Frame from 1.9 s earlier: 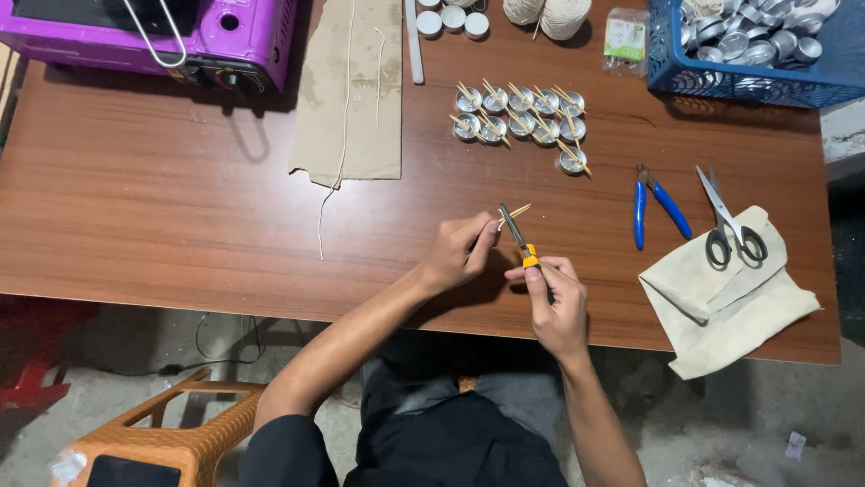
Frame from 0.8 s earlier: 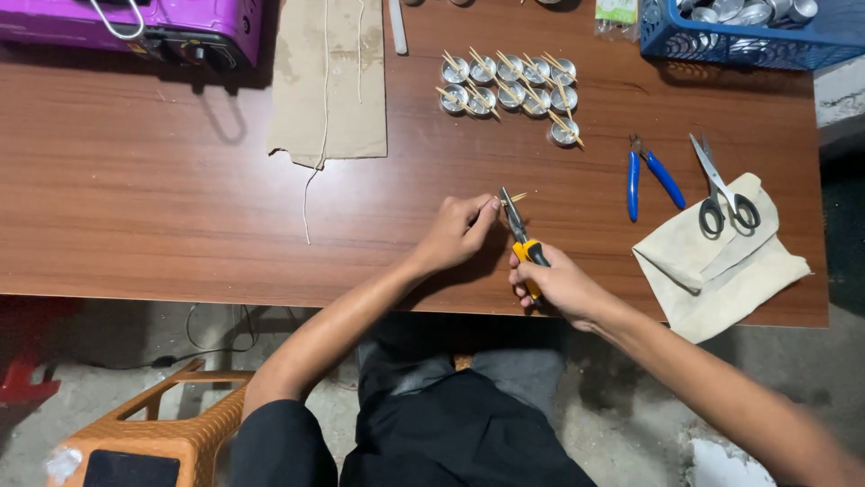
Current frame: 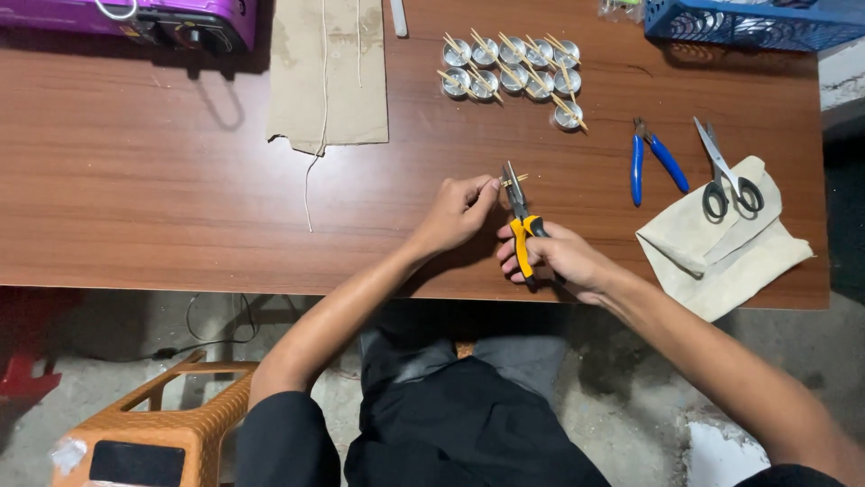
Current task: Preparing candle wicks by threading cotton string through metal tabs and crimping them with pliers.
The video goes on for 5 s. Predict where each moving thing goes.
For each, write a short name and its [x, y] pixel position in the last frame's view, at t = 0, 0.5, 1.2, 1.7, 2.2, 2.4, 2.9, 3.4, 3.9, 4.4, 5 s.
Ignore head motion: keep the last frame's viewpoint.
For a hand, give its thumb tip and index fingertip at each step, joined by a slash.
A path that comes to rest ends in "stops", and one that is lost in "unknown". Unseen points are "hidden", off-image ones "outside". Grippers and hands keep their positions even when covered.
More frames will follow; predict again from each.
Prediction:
yellow and black needle-nose pliers: [523, 222] [520, 225] [580, 190] [568, 166] [554, 167] [554, 166] [549, 159] [556, 159] [548, 216] [595, 197] [581, 214]
wick with metal tab and toothpick holder: [508, 181] [509, 186] [505, 175] [518, 189] [515, 192] [514, 189] [507, 179] [498, 169] [497, 176] [515, 200] [526, 221]
left hand: [500, 183]/[488, 211] [501, 188]/[489, 214] [492, 178]/[481, 199] [506, 197]/[494, 201] [500, 200]/[491, 201] [499, 197]/[489, 199] [498, 176]/[492, 194] [486, 169]/[482, 192] [487, 182]/[479, 202] [497, 204]/[488, 212] [505, 245]/[512, 221]
right hand: [526, 262]/[502, 238] [523, 264]/[501, 243] [564, 214]/[559, 196] [538, 182]/[542, 175] [526, 187]/[531, 180] [522, 187]/[530, 179] [514, 178]/[523, 168] [537, 180]/[530, 163] [531, 227]/[519, 203] [601, 204]/[586, 172] [586, 219]/[576, 191]

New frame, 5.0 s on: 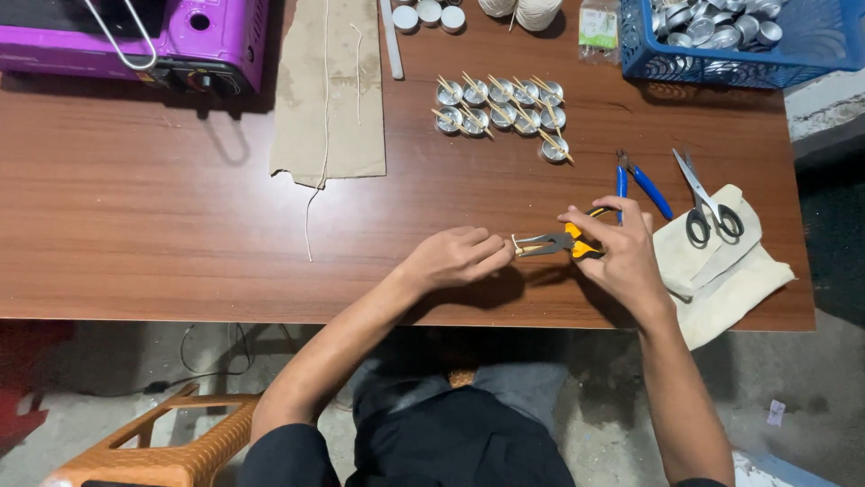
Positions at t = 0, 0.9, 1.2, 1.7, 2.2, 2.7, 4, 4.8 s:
yellow and black needle-nose pliers: [573, 241] [571, 246] [598, 230] [577, 274] [574, 261] [610, 221] [605, 161] [605, 161]
wick with metal tab and toothpick holder: [520, 249] [519, 260] [524, 259] [534, 282] [532, 284] [509, 224] [489, 217] [499, 204]
left hand: [501, 272]/[507, 249] [505, 260]/[500, 259] [507, 266]/[501, 258] [518, 281]/[510, 280] [517, 276]/[516, 278] [498, 231]/[485, 241] [489, 214]/[477, 239] [487, 206]/[476, 236]
right hand: [578, 246]/[567, 219] [577, 252]/[570, 232] [578, 241]/[574, 223] [534, 292]/[548, 270] [533, 292]/[547, 273] [583, 220]/[597, 209] [497, 227]/[498, 215] [681, 13]/[677, 3]

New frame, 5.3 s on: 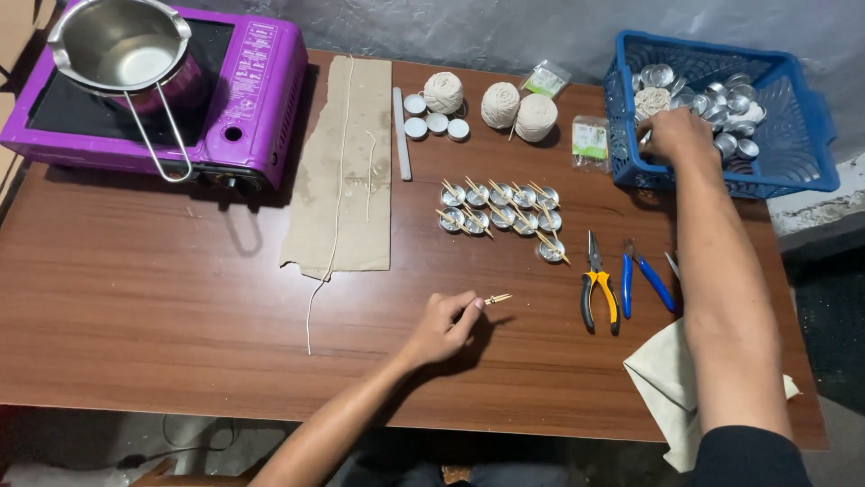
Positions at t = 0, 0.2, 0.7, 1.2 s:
wick with metal tab and toothpick holder: [493, 299] [492, 295] [477, 277] [488, 286]
left hand: [481, 300]/[469, 327] [478, 297]/[467, 323] [461, 282]/[457, 310] [473, 289]/[463, 315]
right hand: [641, 151]/[639, 144] [648, 139]/[649, 133] [535, 262]/[535, 260] [517, 281]/[514, 267]

